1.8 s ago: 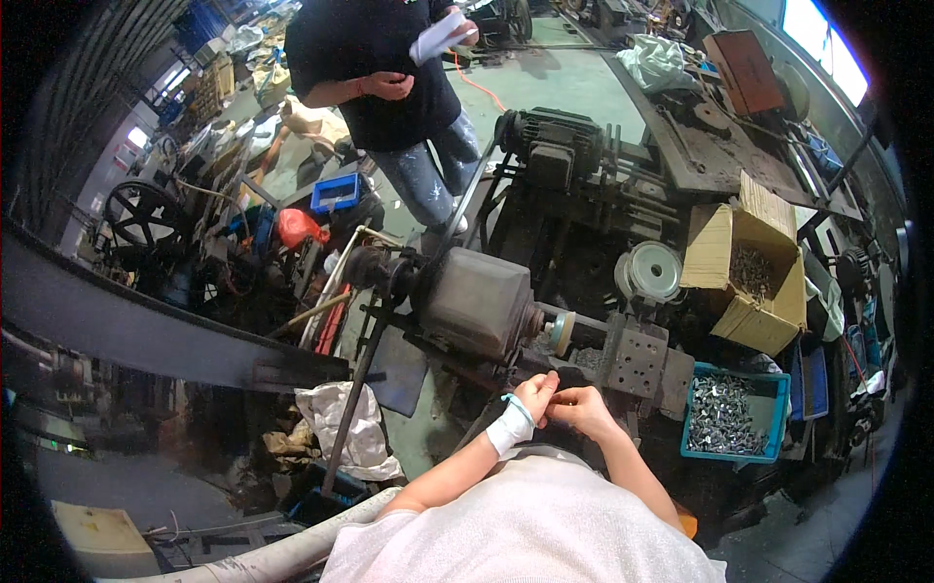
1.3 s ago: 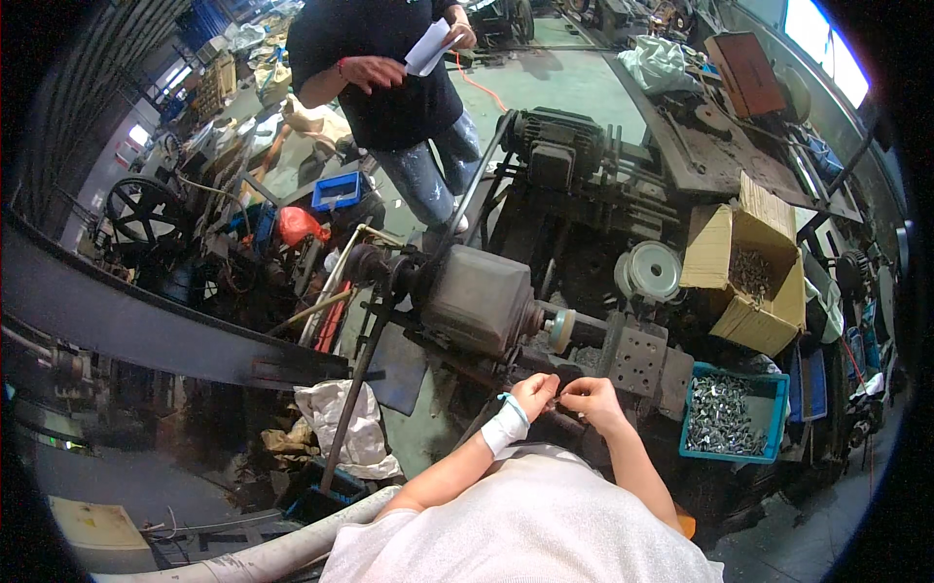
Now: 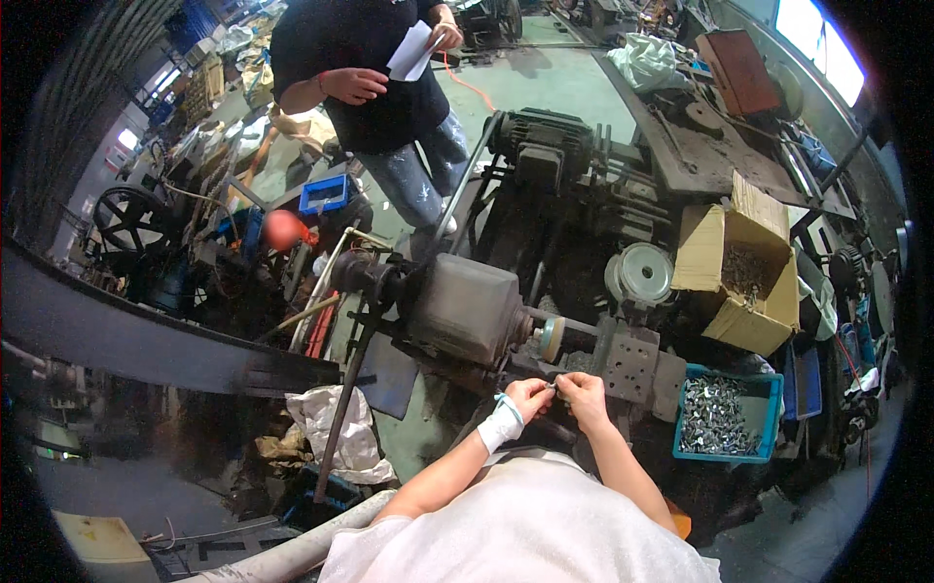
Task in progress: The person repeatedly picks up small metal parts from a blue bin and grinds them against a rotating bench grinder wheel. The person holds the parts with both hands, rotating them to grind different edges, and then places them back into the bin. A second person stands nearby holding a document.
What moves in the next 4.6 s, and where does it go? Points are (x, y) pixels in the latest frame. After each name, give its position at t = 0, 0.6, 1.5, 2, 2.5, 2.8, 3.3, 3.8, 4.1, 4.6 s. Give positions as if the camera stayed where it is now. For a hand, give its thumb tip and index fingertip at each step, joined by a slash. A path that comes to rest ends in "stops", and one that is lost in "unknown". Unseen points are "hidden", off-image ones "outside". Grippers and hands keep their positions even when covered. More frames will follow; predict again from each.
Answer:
small metal part: (555, 385) (551, 370) (548, 364) (551, 376) (549, 363) (549, 363) (554, 376) (669, 374) (757, 290) hidden
left hand: (551, 392)/(550, 395) (548, 377)/(549, 383) (550, 367)/(551, 374) (545, 376)/(547, 382) (548, 369)/(550, 373) (548, 366)/(550, 372) (553, 379)/(553, 375) (537, 395)/(539, 393) (531, 401)/(533, 401) (535, 402)/(537, 401)
right hand: (560, 378)/(557, 385) (558, 363)/(558, 375) (561, 356)/(558, 366) (562, 370)/(557, 373) (559, 357)/(556, 363) (558, 355)/(555, 361) (565, 380)/(561, 376) (680, 352)/(675, 354) (785, 292)/(776, 304) (715, 412)/(734, 401)

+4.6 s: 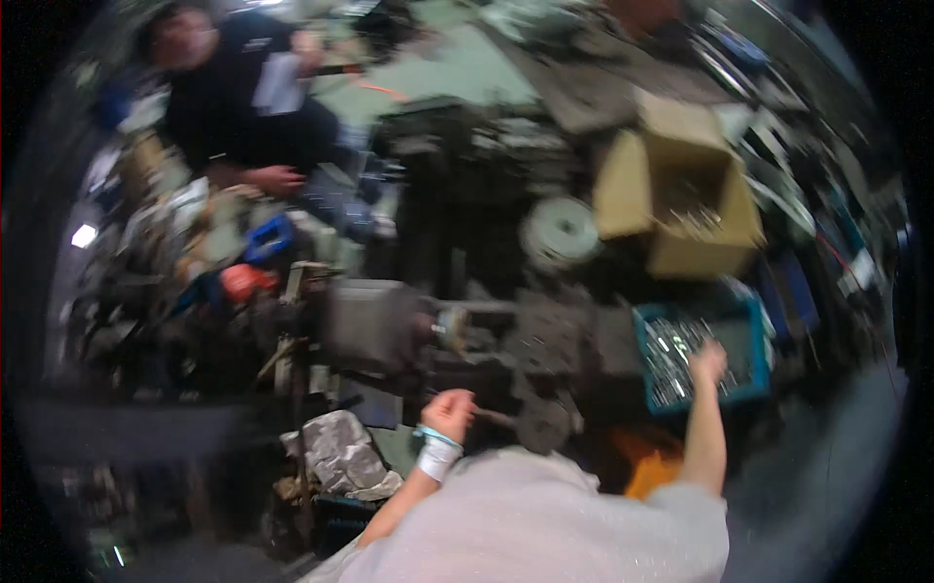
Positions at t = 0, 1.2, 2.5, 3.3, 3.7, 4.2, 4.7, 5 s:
handful of small metal parts: hidden hidden hidden (701, 357) (711, 360) (707, 354) (499, 384) hidden
left hand: (465, 397)/(469, 395) (471, 398)/(474, 398) (469, 401)/(471, 402) (465, 401)/(468, 401) (473, 397)/(476, 398) (475, 392)/(479, 392) (490, 364)/(527, 369) (474, 377)/(483, 392)
right hand: (689, 354)/(710, 338) (692, 329)/(705, 323) (695, 332)/(706, 325) (715, 346)/(708, 346) (724, 354)/(721, 344) (721, 343)/(713, 342) (492, 395)/(494, 389) (469, 415)/(466, 406)

